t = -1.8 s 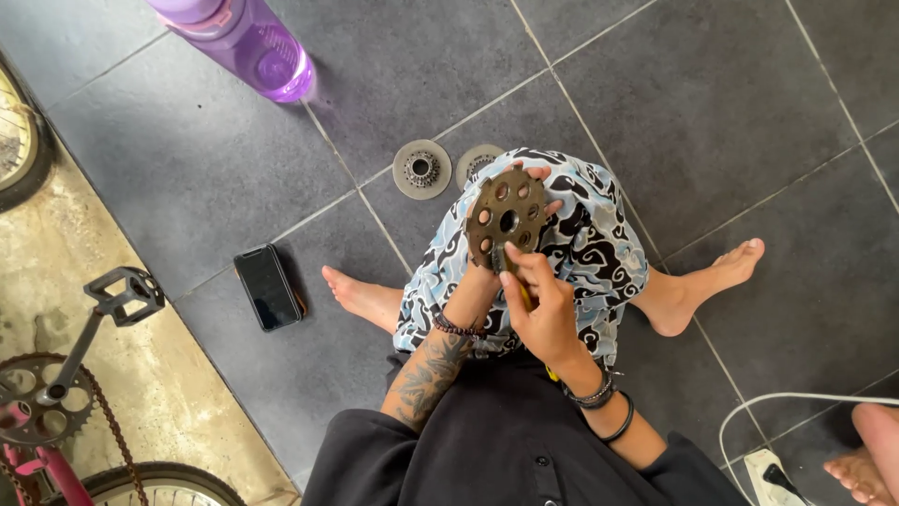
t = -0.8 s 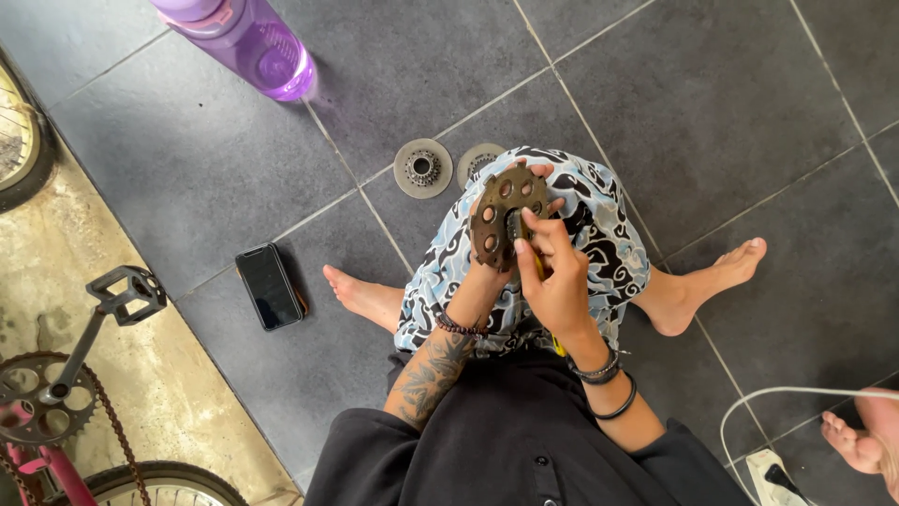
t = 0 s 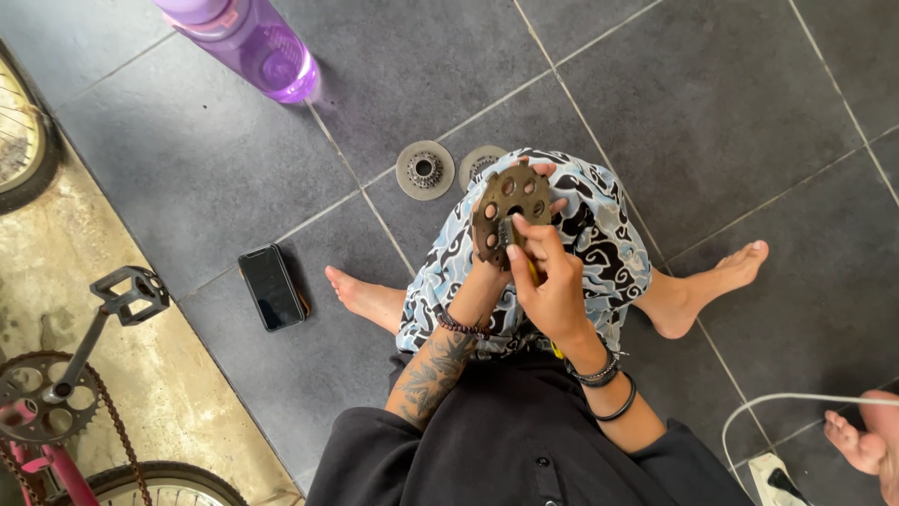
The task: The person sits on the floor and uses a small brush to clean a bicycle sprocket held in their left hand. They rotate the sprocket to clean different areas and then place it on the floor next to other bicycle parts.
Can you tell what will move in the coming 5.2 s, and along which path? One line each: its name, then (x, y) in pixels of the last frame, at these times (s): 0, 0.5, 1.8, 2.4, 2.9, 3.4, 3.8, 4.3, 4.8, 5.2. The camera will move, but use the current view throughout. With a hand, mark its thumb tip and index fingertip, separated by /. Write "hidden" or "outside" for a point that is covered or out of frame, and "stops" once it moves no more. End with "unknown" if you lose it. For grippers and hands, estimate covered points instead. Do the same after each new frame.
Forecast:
small yellow-handled brush: (534, 280) (546, 278) (535, 311) (544, 284) (549, 282) (545, 285) (551, 274) (552, 290) (547, 306) (602, 237)
left hand: (502, 177)/(534, 159) (509, 182)/(537, 168) (505, 164)/(542, 148) (495, 171)/(537, 156) (490, 172)/(533, 160) (493, 173)/(532, 160) (484, 181)/(522, 160) unknown
right hand: (518, 247)/(515, 227) (531, 242)/(530, 224) (514, 283)/(511, 263) (533, 249)/(528, 231) (537, 248)/(535, 229) (529, 252)/(526, 237) (534, 240)/(529, 224) (538, 261)/(534, 245) (525, 277)/(520, 262) (556, 242)/(557, 217)

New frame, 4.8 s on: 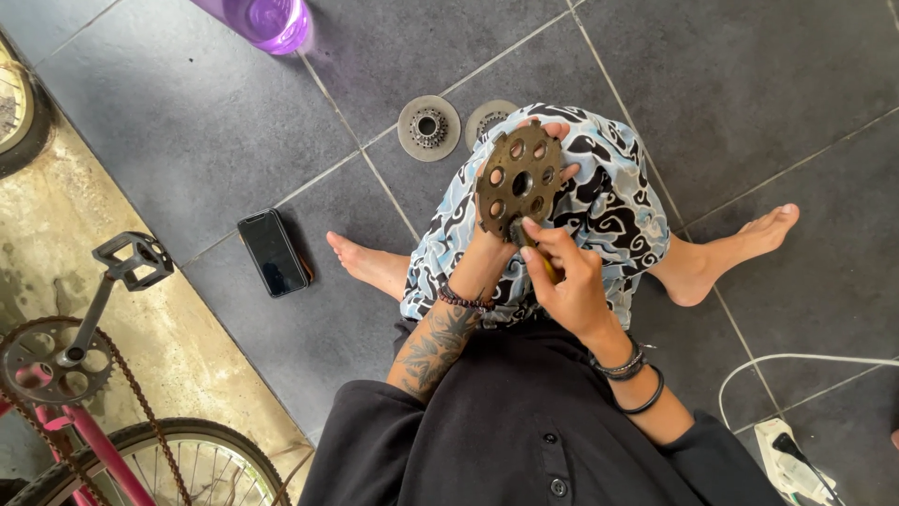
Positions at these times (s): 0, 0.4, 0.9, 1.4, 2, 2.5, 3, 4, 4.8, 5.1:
dark metal sprocket with holes: (521, 178) (523, 178) (525, 176) (522, 178) (530, 179) (527, 179) (532, 183) (529, 183) (534, 186) (537, 187)
small yellow-handled brush: (552, 278) (615, 204) (590, 199) (590, 204) (557, 234) (567, 221) (565, 231) (552, 252) (565, 217) (567, 216)
right hand: (530, 247)/(524, 231) (564, 209)/(567, 181) (529, 233)/(554, 203) (526, 227)/(560, 202) (517, 217)/(542, 222) (541, 200)/(553, 201) (540, 211)/(550, 219) (515, 230)/(529, 234) (525, 203)/(536, 206) (521, 199)/(534, 200)

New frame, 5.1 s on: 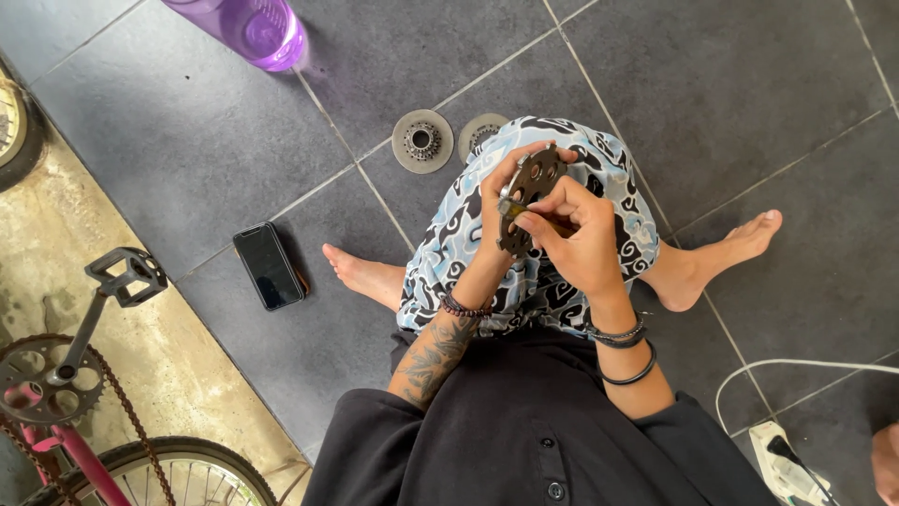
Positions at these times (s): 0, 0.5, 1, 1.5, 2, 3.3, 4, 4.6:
small yellow-handled brush: (562, 228) (573, 208) (564, 230) (581, 196) (579, 194) (584, 201) (590, 192) (595, 188)
left hand: (539, 175)/(552, 140) (552, 180)/(553, 148) (555, 182)/(560, 165) (545, 176)/(551, 168) (544, 177)/(549, 175) (547, 171)/(549, 166) (538, 170)/(548, 179) (534, 166)/(550, 169)
right hand: (518, 212)/(530, 213) (537, 192)/(549, 199) (518, 215)/(532, 215) (549, 173)/(561, 182) (542, 166)/(556, 179) (557, 177)/(568, 189) (565, 167)/(576, 178) (571, 162)/(579, 172)

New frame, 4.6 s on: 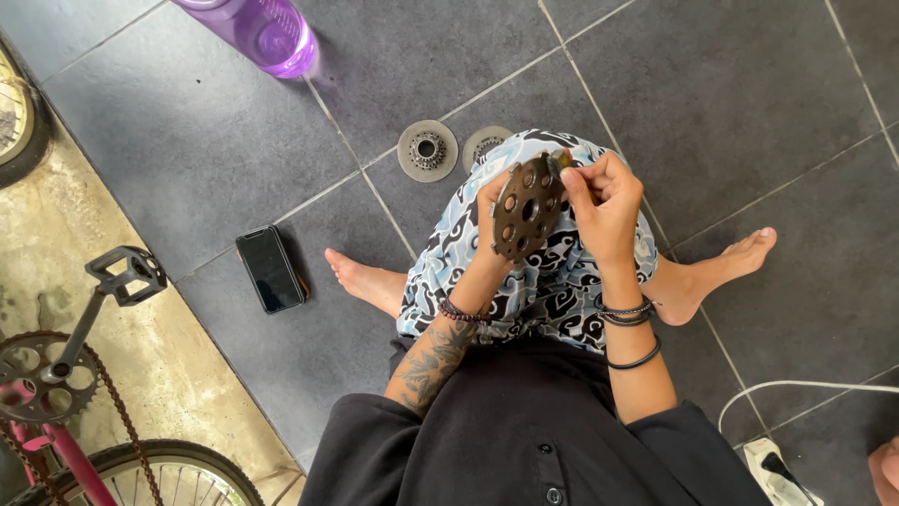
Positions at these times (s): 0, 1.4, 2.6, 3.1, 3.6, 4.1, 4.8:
small yellow-handled brush: (593, 197) (589, 213) (586, 201) (584, 196) (574, 200) (576, 197) (565, 210)
left hand: (535, 173)/(550, 176) (520, 167)/(539, 148) (510, 161)/(540, 145) (538, 168)/(556, 158) (537, 173)/(545, 165) (540, 173)/(552, 163) (521, 181)/(531, 197)
right hand: (570, 171)/(578, 181) (561, 184)/(571, 192) (561, 174)/(572, 184) (553, 170)/(566, 176) (542, 174)/(556, 182) (543, 174)/(557, 179) (527, 185)/(541, 188)

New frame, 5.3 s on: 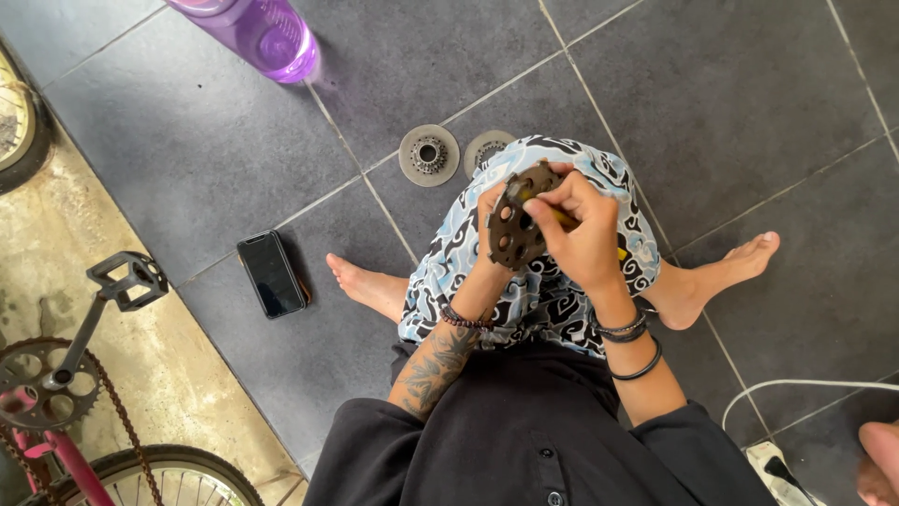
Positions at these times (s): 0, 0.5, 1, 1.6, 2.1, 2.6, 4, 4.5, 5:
small yellow-handled brush: (567, 221) (584, 205) (573, 215) (572, 218) (573, 216) (573, 213) (578, 210) (576, 220) (569, 249)
left hand: (532, 182)/(545, 199) (542, 170)/(557, 193) (537, 180)/(544, 200) (529, 182)/(536, 208) (528, 184)/(534, 210) (529, 185)/(532, 214) (543, 186)/(553, 185) (543, 179)/(558, 171) (529, 184)/(549, 187)
right hand: (531, 201)/(544, 203) (548, 178)/(563, 187) (530, 192)/(548, 197) (534, 197)/(547, 199) (538, 192)/(550, 198) (531, 187)/(550, 195) (545, 180)/(560, 191) (560, 183)/(563, 206) (541, 215)/(551, 235)

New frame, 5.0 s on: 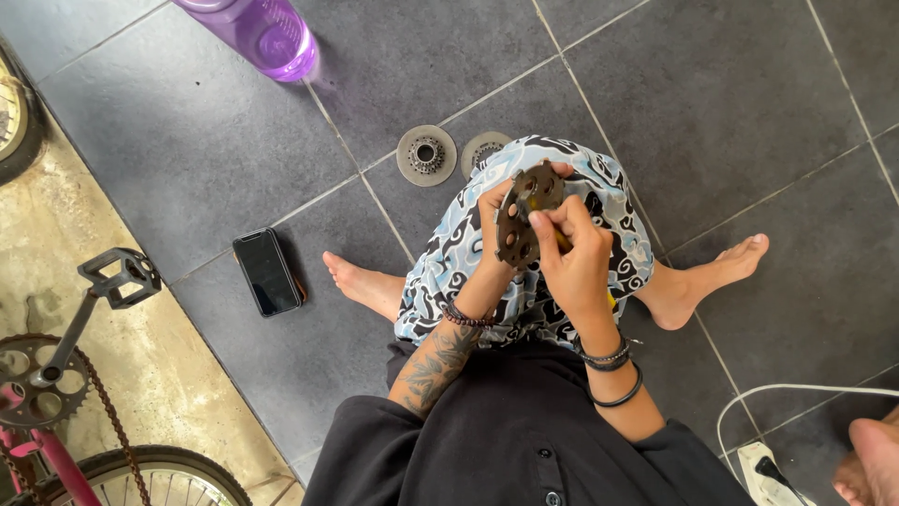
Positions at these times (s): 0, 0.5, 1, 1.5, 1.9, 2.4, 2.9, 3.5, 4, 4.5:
small yellow-handled brush: (566, 246) (552, 275) (553, 269) (553, 266) (545, 287) (553, 283) (565, 262) (564, 264) (553, 279) (574, 268)
left hand: (528, 182)/(547, 185) (544, 177)/(557, 163) (548, 175)/(562, 175) (547, 174)/(557, 171) (553, 178)/(556, 155) (559, 185)/(553, 154) (544, 171)/(551, 154) (536, 172)/(550, 157) (537, 167)/(552, 149) (544, 172)/(557, 166)
right hand: (539, 212)/(549, 233) (523, 248)/(530, 263) (524, 242)/(533, 254) (523, 239)/(530, 250) (516, 261)/(524, 272) (517, 264)/(530, 271) (532, 239)/(541, 248) (529, 241)/(541, 248) (516, 263)/(528, 267) (543, 245)/(552, 254)

